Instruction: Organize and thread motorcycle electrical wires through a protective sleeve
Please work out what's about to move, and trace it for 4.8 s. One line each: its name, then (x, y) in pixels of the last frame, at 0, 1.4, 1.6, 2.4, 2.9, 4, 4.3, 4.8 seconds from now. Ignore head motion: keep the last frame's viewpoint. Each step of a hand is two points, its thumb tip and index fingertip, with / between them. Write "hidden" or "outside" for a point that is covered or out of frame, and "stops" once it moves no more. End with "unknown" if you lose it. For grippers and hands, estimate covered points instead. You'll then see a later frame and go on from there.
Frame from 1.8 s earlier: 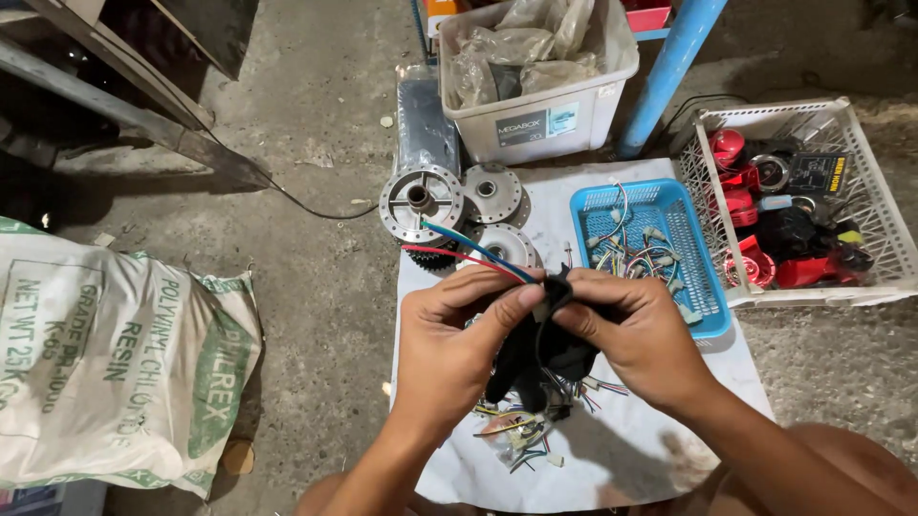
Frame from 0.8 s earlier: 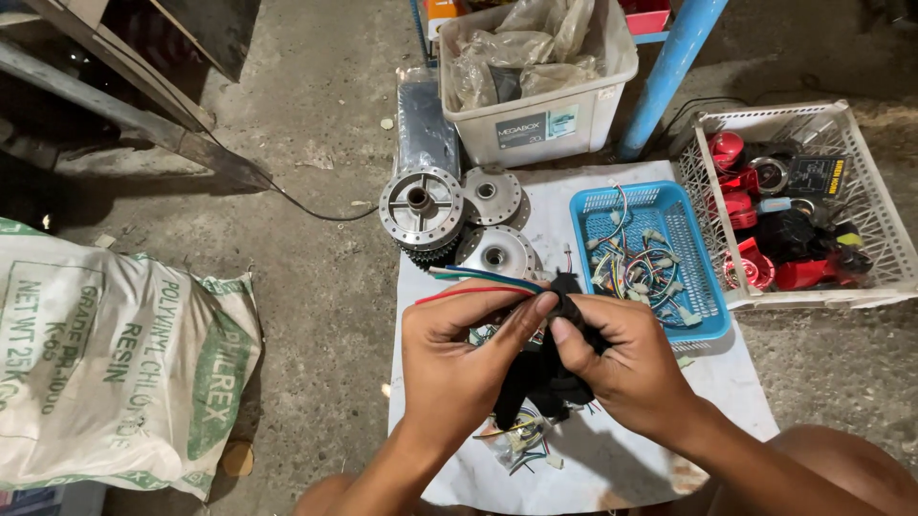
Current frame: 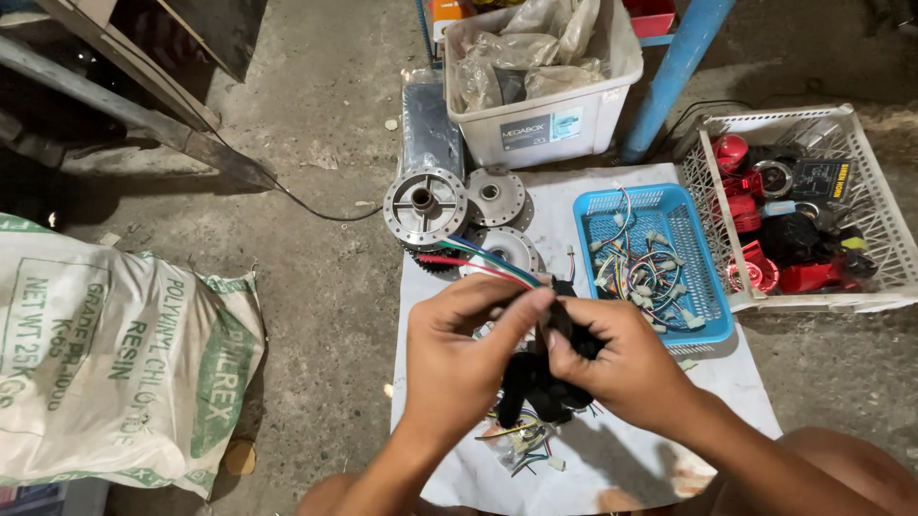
black cloth: (545, 370) (561, 343) (567, 347) (619, 337) (660, 369) (535, 304) (499, 314) (529, 328)
white connector with red, green and blue wires: (491, 262) (593, 267) (606, 261) (610, 251) (655, 293) hidden hidden hidden
left hand: (542, 306)/(542, 301) (545, 317)/(555, 291) (550, 317)/(561, 293) (579, 316)/(592, 284) (640, 305)/(641, 302) (521, 276)/(521, 278) (498, 287)/(491, 275) (478, 349)/(478, 346)
right hand: (554, 345)/(551, 356) (571, 319)/(548, 272) (575, 299)/(555, 297) (616, 309)/(602, 314) (667, 348)/(664, 345) (535, 316)/(531, 297) (500, 333)/(501, 304) (549, 339)/(552, 329)

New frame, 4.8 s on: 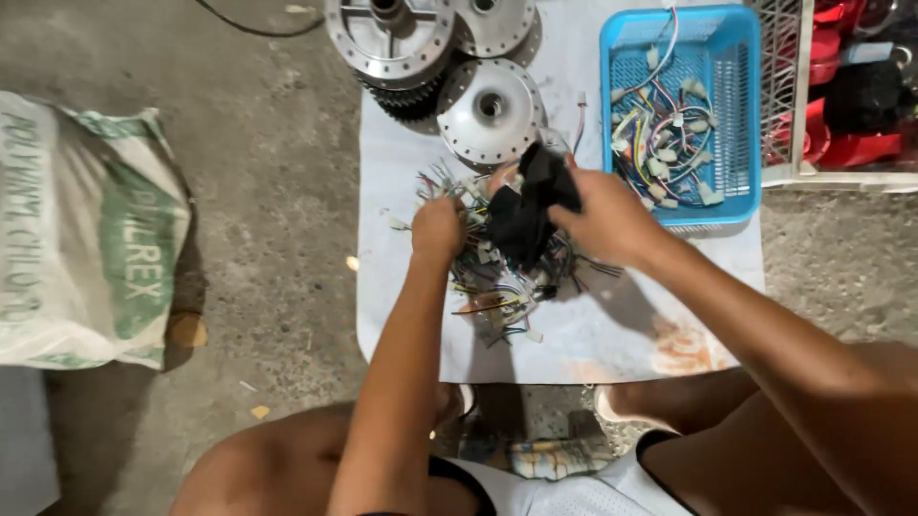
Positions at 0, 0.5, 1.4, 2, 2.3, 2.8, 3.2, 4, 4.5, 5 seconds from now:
black cloth: (531, 204) (532, 212) (582, 160) (712, 172) (656, 216) (656, 162) (708, 200) (630, 212) (626, 236) (619, 256)
white connector with red, green and blue wires: hidden hidden (501, 178) (590, 228) (576, 234) (582, 182) (554, 169) (616, 215) (614, 213) (609, 238)
left hand: (460, 218)/(459, 214) (463, 221)/(464, 217) (482, 185)/(486, 167) (588, 267)/(580, 220) (571, 254)/(559, 187) (590, 236)/(579, 177) (540, 207)/(544, 165) (591, 245)/(606, 220) (581, 234)/(606, 208) (580, 259)/(618, 235)
right hand: (555, 219)/(559, 205) (562, 223)/(553, 193) (607, 187)/(586, 141) (635, 196)/(646, 179) (595, 238)/(602, 244) (634, 172)/(712, 66) (731, 152)/(811, 57) (634, 245)/(629, 199) (630, 291)/(616, 173) (640, 253)/(634, 211)

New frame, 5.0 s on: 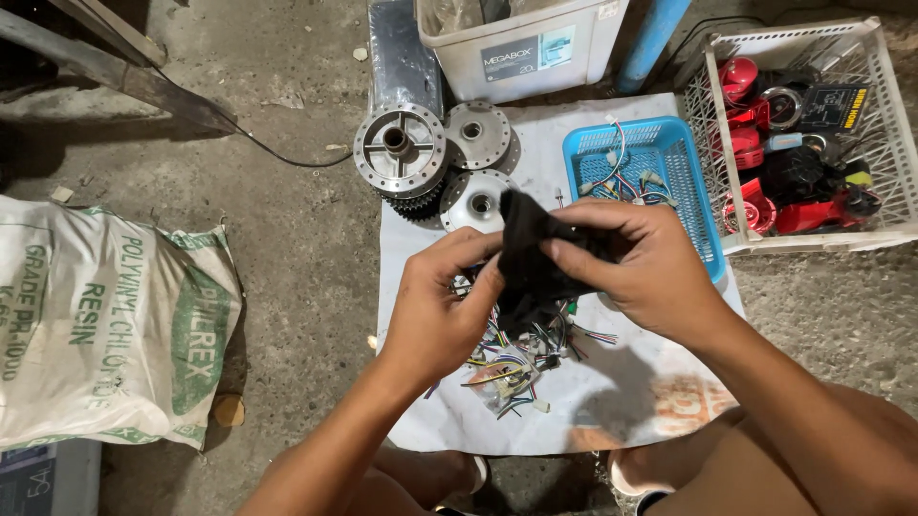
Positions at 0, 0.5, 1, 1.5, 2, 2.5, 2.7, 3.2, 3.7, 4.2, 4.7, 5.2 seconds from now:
black cloth: (538, 261) (543, 276) (540, 271) (541, 274) (543, 273) (542, 270) (550, 259) (547, 267) (561, 279) (553, 263) (598, 234) (557, 280)
white connector with red, green and blue wires: (521, 244) (520, 258) hidden hidden hidden hidden (518, 236) (525, 232) (528, 265) (514, 252) (501, 239) (509, 231)
left hand: (506, 258)/(527, 243) (523, 272)/(530, 244) (506, 273)/(525, 264) (504, 269)/(512, 282) (504, 271)/(510, 287) (511, 260)/(521, 249) (513, 251)/(526, 239) (507, 249)/(526, 249) (522, 258)/(540, 261) (510, 258)/(527, 249) (492, 251)/(503, 237) (510, 258)/(512, 235)
right hand: (550, 258)/(543, 232) (557, 263)/(545, 239) (552, 267)/(542, 244) (553, 267)/(545, 240) (554, 271)/(545, 247) (557, 248)/(542, 236) (563, 223)/(553, 217) (553, 241)/(545, 220) (558, 260)/(557, 231) (558, 254)/(560, 221) (649, 174)/(637, 148) (570, 230)/(545, 207)

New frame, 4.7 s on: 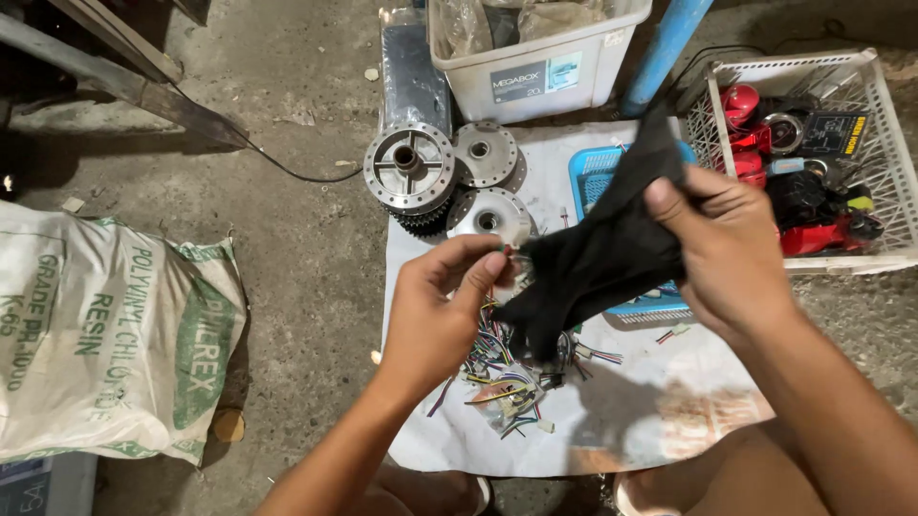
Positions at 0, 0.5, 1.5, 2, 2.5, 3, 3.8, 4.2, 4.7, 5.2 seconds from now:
black cloth: (602, 251) (562, 295) (559, 308) (559, 300) (561, 318) (560, 312) (549, 322) (548, 325) (547, 319) (589, 316)
white connector with red, green and blue wires: (509, 254) (518, 246) (524, 241) (530, 244) (523, 260) (541, 258) (534, 265) (532, 270) (508, 265) (438, 222)
left hand: (500, 265)/(511, 252) (519, 272)/(520, 251) (527, 265)/(524, 249) (530, 267)/(529, 257) (526, 274)/(519, 260) (535, 267)/(533, 260) (543, 282)/(537, 262) (537, 277)/(536, 262) (501, 252)/(498, 234) (397, 204)/(400, 195)
right hand: (651, 195)/(640, 169) (576, 246)/(551, 224) (567, 247)/(557, 239) (570, 245)/(560, 237) (546, 283)/(540, 260) (545, 288)/(544, 268) (543, 295)/(544, 301) (539, 306)/(531, 308) (533, 305)/(529, 301) (573, 275)/(562, 275)

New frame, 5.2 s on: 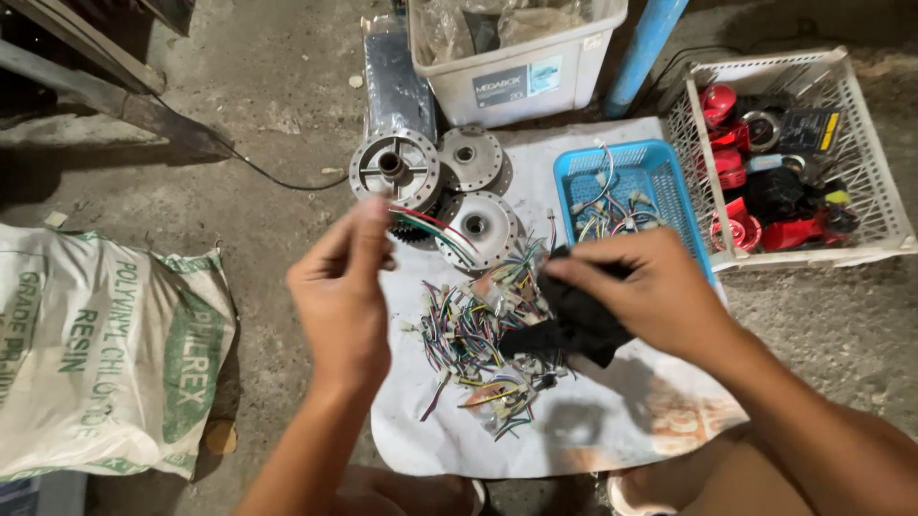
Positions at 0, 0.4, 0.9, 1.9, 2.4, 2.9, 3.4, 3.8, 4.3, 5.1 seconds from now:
black cloth: (577, 315) (558, 342) (578, 337) (560, 341) (578, 315) (561, 337) (563, 346) (558, 332) (558, 327) (567, 314)
white connector with red, green and blue wires: (423, 225) (515, 276) (449, 236) (534, 281) (527, 269) (531, 276) (535, 282) (540, 278) (532, 277) (525, 267)
left hand: (381, 208)/(385, 199) (529, 277)/(520, 259) (432, 226)/(437, 212) (516, 305)/(527, 278) (519, 292)/(523, 267) (518, 297)/(524, 271) (518, 304)/(528, 275) (532, 300)/(532, 276) (527, 303)/(531, 275) (521, 296)/(510, 262)
right hand: (560, 275)/(549, 275) (527, 316)/(532, 335) (564, 310)/(559, 312) (553, 302)/(525, 267) (589, 255)/(585, 252) (557, 295)/(552, 284) (555, 303)/(544, 280) (560, 293)/(552, 287) (545, 294)/(531, 252) (565, 275)/(570, 251)

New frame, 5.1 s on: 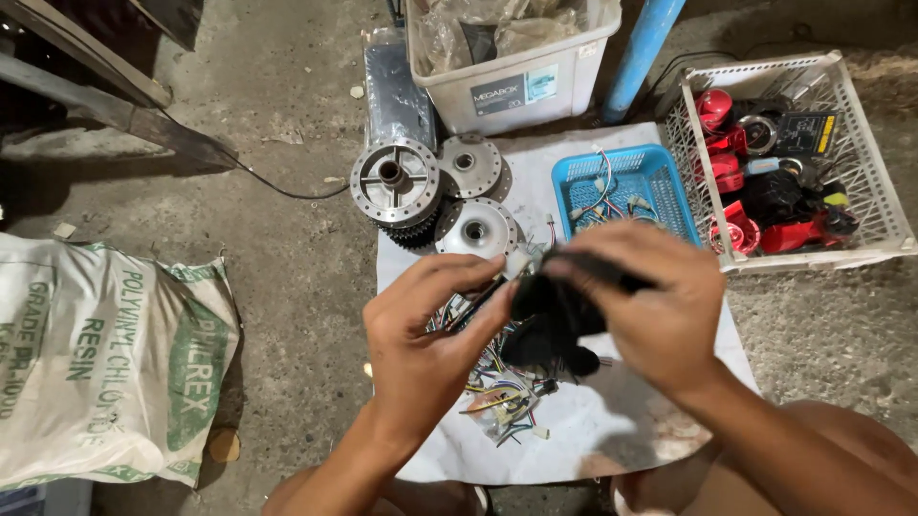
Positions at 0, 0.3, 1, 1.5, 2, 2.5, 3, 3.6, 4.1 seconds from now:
black cloth: (556, 312) (537, 315) (613, 299) (634, 332) (635, 320) (554, 327) (537, 328) (535, 318) (587, 238)
white connector with red, green and blue wires: (514, 267) (474, 241) (590, 229) (636, 202) (625, 229) hidden hidden hidden hidden
connector with green and yellow wires: hidden hidden hidden hidden hidden hidden (533, 250) (516, 269) (524, 216)
left hand: (510, 296)/(499, 262) (481, 276)/(472, 243) (565, 275)/(570, 263) (631, 225)/(631, 226) (624, 248)/(599, 231) (505, 291)/(499, 282) (519, 279)/(512, 265) (505, 297)/(497, 290) (530, 244)/(526, 219)
right hand: (554, 274)/(558, 251) (527, 305)/(523, 272) (622, 226)/(613, 220) (638, 291)/(625, 305) (641, 280)/(623, 287) (549, 299)/(543, 287) (541, 337)/(536, 311) (546, 325)/(534, 309) (606, 218)/(603, 184)

